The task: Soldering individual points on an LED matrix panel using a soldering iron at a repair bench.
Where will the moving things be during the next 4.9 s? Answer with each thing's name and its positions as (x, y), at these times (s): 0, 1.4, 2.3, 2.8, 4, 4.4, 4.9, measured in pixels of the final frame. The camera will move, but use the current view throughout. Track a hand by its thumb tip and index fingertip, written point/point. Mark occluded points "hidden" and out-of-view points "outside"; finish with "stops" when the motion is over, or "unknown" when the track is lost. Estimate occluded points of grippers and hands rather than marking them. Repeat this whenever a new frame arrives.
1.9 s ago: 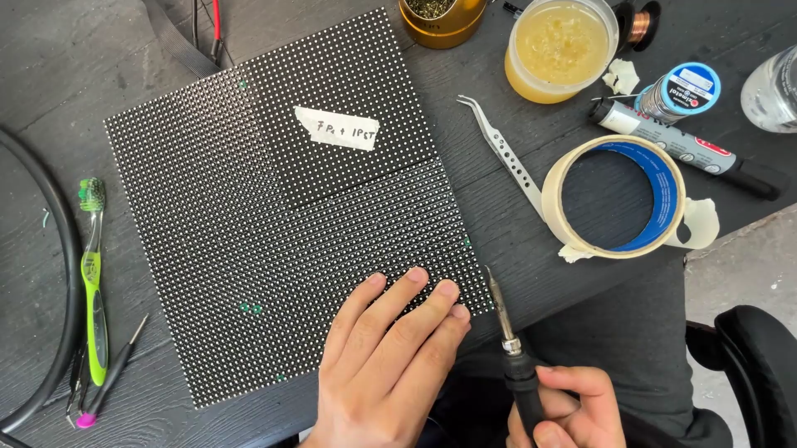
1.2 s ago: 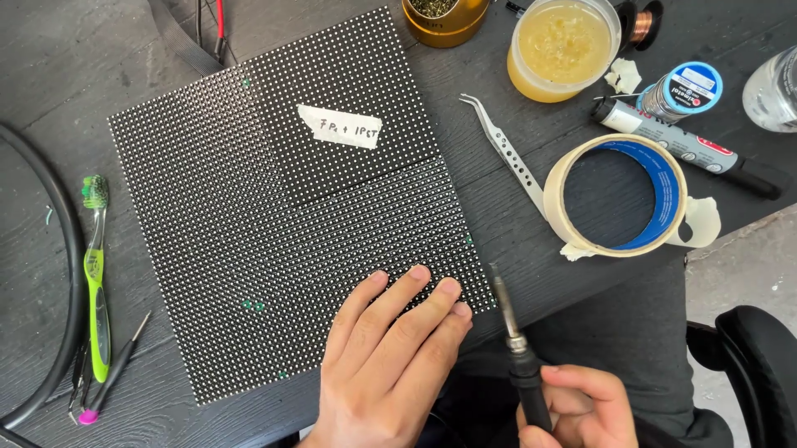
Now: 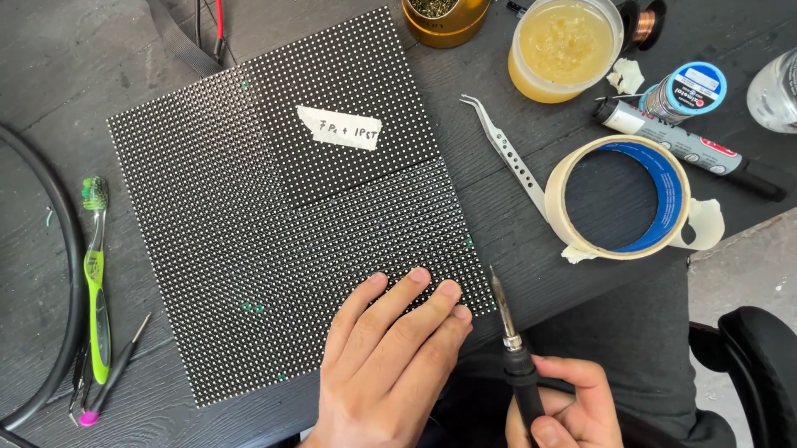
right hand: (543, 422)/(532, 362) (525, 426)/(539, 375) (548, 416)/(540, 358) (548, 423)/(538, 362) (531, 419)/(544, 375) (532, 414)/(550, 369) (548, 421)/(547, 361)

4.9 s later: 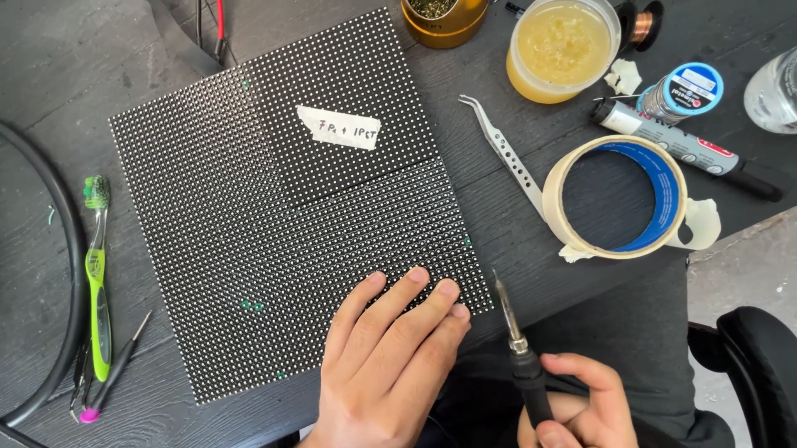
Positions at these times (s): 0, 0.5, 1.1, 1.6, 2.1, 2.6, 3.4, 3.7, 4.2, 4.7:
black-handled soldering iron: (524, 363) (519, 360) (528, 357) (523, 362) (522, 364) (518, 366) (539, 377) (535, 370) (626, 358) (701, 402)
left hand: (460, 321)/(464, 319) (456, 323)/(464, 319) (454, 324)/(461, 317) (459, 319)/(461, 322) (455, 321)/(460, 321) (455, 320)/(460, 320) (458, 316)/(459, 319) (457, 318)/(457, 319) (456, 316)/(457, 319) (451, 331)/(447, 319)
right hand: (546, 420)/(545, 361) (546, 419)/(539, 364) (555, 417)/(552, 361) (554, 416)/(544, 365) (553, 417)/(539, 365) (550, 420)/(535, 367) (534, 424)/(561, 384) (539, 425)/(550, 367) (654, 436)/(640, 403) outside/(720, 444)

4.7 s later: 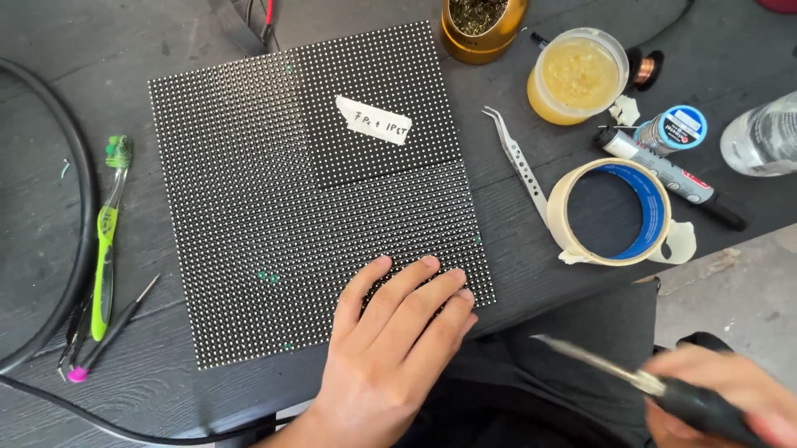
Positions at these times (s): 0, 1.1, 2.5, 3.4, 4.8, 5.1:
black-handled soldering iron: (674, 396) (571, 296) (565, 298) (580, 293) (553, 380) (522, 370)
left hand: (472, 310)/(469, 298) (456, 275)/(462, 290) (434, 300)/(449, 278) (444, 308)/(455, 277) (458, 304)/(470, 297) (460, 301)/(467, 299)
right hand: (761, 408)/(687, 434) (682, 288)/(627, 286) (677, 293)/(619, 289) (691, 276)/(633, 278) (545, 437)/(576, 386) (535, 417)/(537, 376)

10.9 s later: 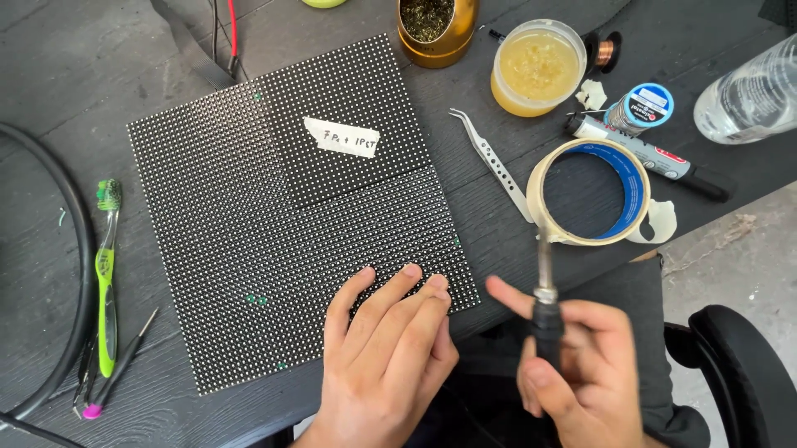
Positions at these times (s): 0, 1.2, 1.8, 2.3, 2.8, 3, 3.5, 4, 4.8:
black-handled soldering iron: (547, 315) (519, 283) (612, 333) (508, 291) (496, 295) (494, 295) (493, 296) (491, 300) (525, 295)
right hand: (536, 363)/(556, 323) (532, 331)/(533, 281) (568, 424)/(596, 393) (531, 338)/(540, 308) (514, 341)/(529, 317) (508, 341)/(524, 318) (500, 351)/(513, 318) (492, 351)/(505, 324) (530, 343)/(544, 321)

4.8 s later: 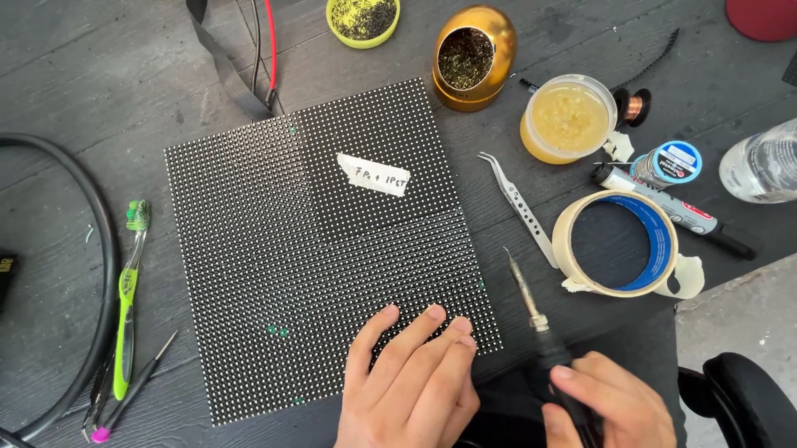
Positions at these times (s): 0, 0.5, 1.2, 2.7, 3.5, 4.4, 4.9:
black-handled soldering iron: (547, 340) (517, 341) (517, 345) (509, 349) (527, 357) (514, 356) (509, 358)
left hand: (455, 346)/(468, 350) (457, 345)/(470, 350) (456, 348)/(469, 352) (445, 361)/(467, 352) (453, 352)/(469, 351) (448, 353)/(468, 350) (443, 357)/(467, 352)
right hand: (551, 391)/(567, 369) (526, 398)/(536, 365) (524, 397)/(526, 374) (515, 416)/(500, 391) (533, 421)/(529, 397) (522, 418)/(509, 391) (511, 423)/(494, 395)

